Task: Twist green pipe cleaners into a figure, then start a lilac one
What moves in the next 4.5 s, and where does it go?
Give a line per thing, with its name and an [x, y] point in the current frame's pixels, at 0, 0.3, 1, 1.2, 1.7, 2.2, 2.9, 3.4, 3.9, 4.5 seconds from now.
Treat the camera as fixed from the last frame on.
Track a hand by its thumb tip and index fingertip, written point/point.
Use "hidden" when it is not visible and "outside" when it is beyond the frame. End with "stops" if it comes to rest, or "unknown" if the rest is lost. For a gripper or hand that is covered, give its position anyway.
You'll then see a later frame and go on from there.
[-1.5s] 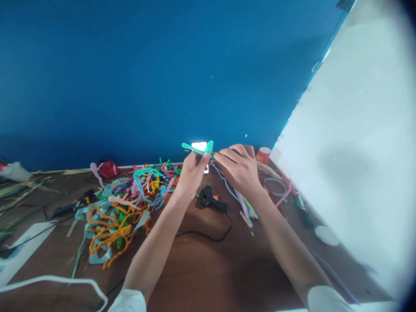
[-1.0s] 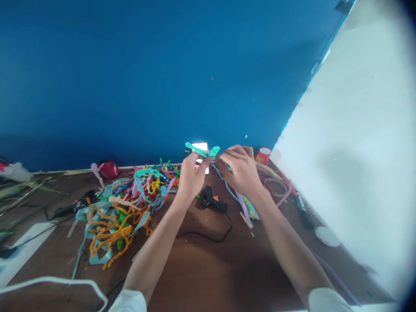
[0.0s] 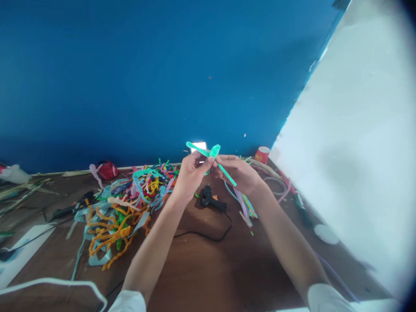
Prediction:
left hand: [217, 156]/[216, 162] [213, 154]/[211, 159] [218, 156]/[219, 158] [215, 155]/[215, 156] [211, 152]/[210, 159] [218, 157]/[217, 160] [213, 155]/[213, 162] [216, 158]/[219, 157] [216, 158]/[214, 158] [217, 165]/[217, 163]
right hand: [217, 159]/[217, 168] [218, 158]/[215, 158] [216, 156]/[219, 165] [220, 151]/[221, 163] [224, 161]/[216, 155] [219, 152]/[225, 167] [223, 159]/[217, 157] [220, 155]/[226, 166] [220, 163]/[214, 156] [219, 156]/[226, 167]

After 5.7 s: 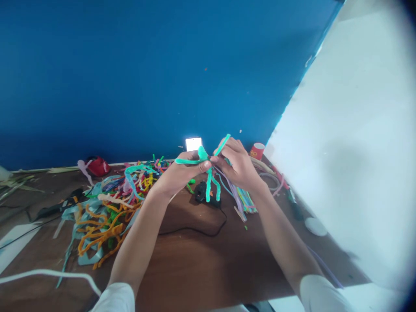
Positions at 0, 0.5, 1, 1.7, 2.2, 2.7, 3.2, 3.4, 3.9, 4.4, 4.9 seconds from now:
green pipe cleaner figure: [204, 159] [203, 154] [202, 155] [203, 155] [195, 151] [199, 152] [199, 152] [194, 151] [203, 153] [195, 152] [203, 153]
left hand: [214, 164]/[214, 164] [212, 156]/[211, 156] [211, 156]/[211, 156] [212, 157]/[211, 159] [205, 151]/[204, 154] [208, 153]/[208, 156] [207, 152]/[207, 155] [206, 151]/[202, 158] [212, 155]/[207, 163] [206, 150]/[204, 162] [209, 154]/[209, 157]
right hand: [210, 158]/[215, 164] [213, 149]/[217, 160] [217, 159]/[210, 155] [216, 155]/[215, 160] [210, 153]/[214, 153] [213, 155]/[213, 160] [210, 152]/[212, 161] [214, 156]/[208, 152] [212, 154]/[217, 162] [212, 152]/[214, 153] [212, 152]/[220, 164]

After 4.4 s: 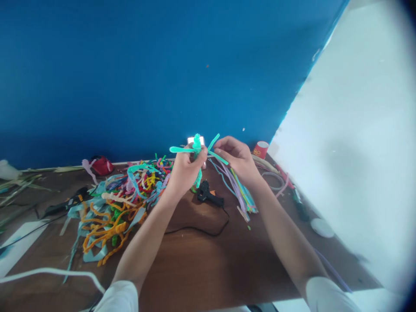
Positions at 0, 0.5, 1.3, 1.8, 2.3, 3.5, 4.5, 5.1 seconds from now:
green pipe cleaner figure: [197, 150] [206, 152] [197, 151] [200, 152] [196, 150] [197, 151] [190, 150] [193, 150]
left hand: [209, 149]/[207, 160] [211, 153]/[212, 155] [209, 149]/[203, 162] [210, 150]/[207, 157] [211, 148]/[205, 163] [213, 150]/[212, 154] [206, 148]/[206, 152] [210, 149]/[197, 165]
right hand: [214, 151]/[216, 151] [215, 150]/[223, 163] [218, 158]/[208, 150] [215, 149]/[222, 162] [215, 150]/[226, 153] [218, 148]/[220, 144] [217, 148]/[215, 151] [221, 156]/[207, 150]

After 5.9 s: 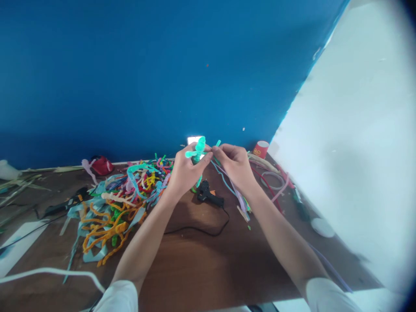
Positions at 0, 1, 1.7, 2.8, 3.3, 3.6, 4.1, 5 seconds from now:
green pipe cleaner figure: [198, 152] [197, 152] [189, 151] [187, 150] [198, 154] [203, 158] [188, 151] [191, 151]
left hand: [212, 153]/[211, 153] [206, 151]/[207, 154] [204, 151]/[204, 159] [206, 150]/[204, 156] [208, 155]/[209, 157] [207, 155]/[213, 153] [206, 149]/[205, 153] [207, 150]/[208, 153]
right hand: [214, 147]/[219, 162] [210, 151]/[218, 162] [214, 158]/[207, 153] [209, 162]/[204, 151] [212, 153]/[217, 161] [212, 150]/[216, 160] [213, 156]/[209, 153] [219, 149]/[219, 148]

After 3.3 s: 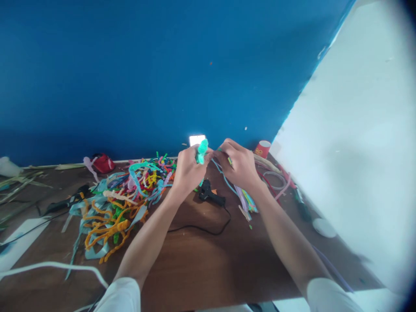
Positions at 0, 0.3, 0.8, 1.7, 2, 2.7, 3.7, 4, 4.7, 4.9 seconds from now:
green pipe cleaner figure: [202, 153] [207, 157] [192, 149] [195, 150] [194, 150] [199, 155] [215, 169] [195, 152] [216, 169] [195, 152]
right hand: [216, 152]/[220, 160] [216, 148]/[220, 159] [217, 154]/[213, 152] [223, 147]/[223, 147] [219, 154]/[215, 153] [219, 147]/[227, 161] [219, 144]/[225, 160] [220, 154]/[218, 148] [219, 144]/[227, 161] [223, 144]/[226, 154]

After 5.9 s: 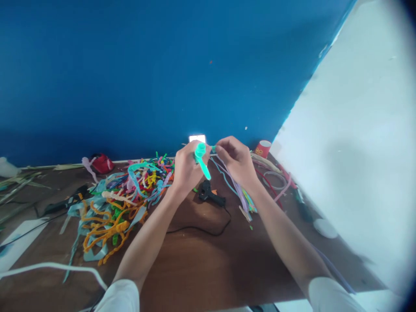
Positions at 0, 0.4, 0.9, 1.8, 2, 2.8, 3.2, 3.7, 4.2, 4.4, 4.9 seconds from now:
green pipe cleaner figure: [200, 155] [195, 152] [211, 173] [208, 166] [212, 169] [203, 148] [199, 152] [191, 151] [202, 166] [206, 159] [206, 157]
left hand: [210, 149]/[209, 153] [210, 148]/[209, 153] [215, 162]/[221, 162] [215, 158]/[216, 161] [216, 158]/[218, 160] [218, 152]/[217, 148] [219, 152]/[216, 158] [217, 152]/[212, 160] [210, 158]/[213, 161] [203, 161]/[212, 157] [200, 164]/[207, 160]
right hand: [217, 147]/[218, 152] [217, 152]/[215, 152] [220, 153]/[227, 163] [221, 149]/[227, 162] [219, 150]/[227, 161] [224, 144]/[232, 157] [218, 150]/[220, 161] [219, 158]/[214, 157] [217, 158]/[220, 165] [217, 152]/[220, 162] [212, 163]/[209, 162]

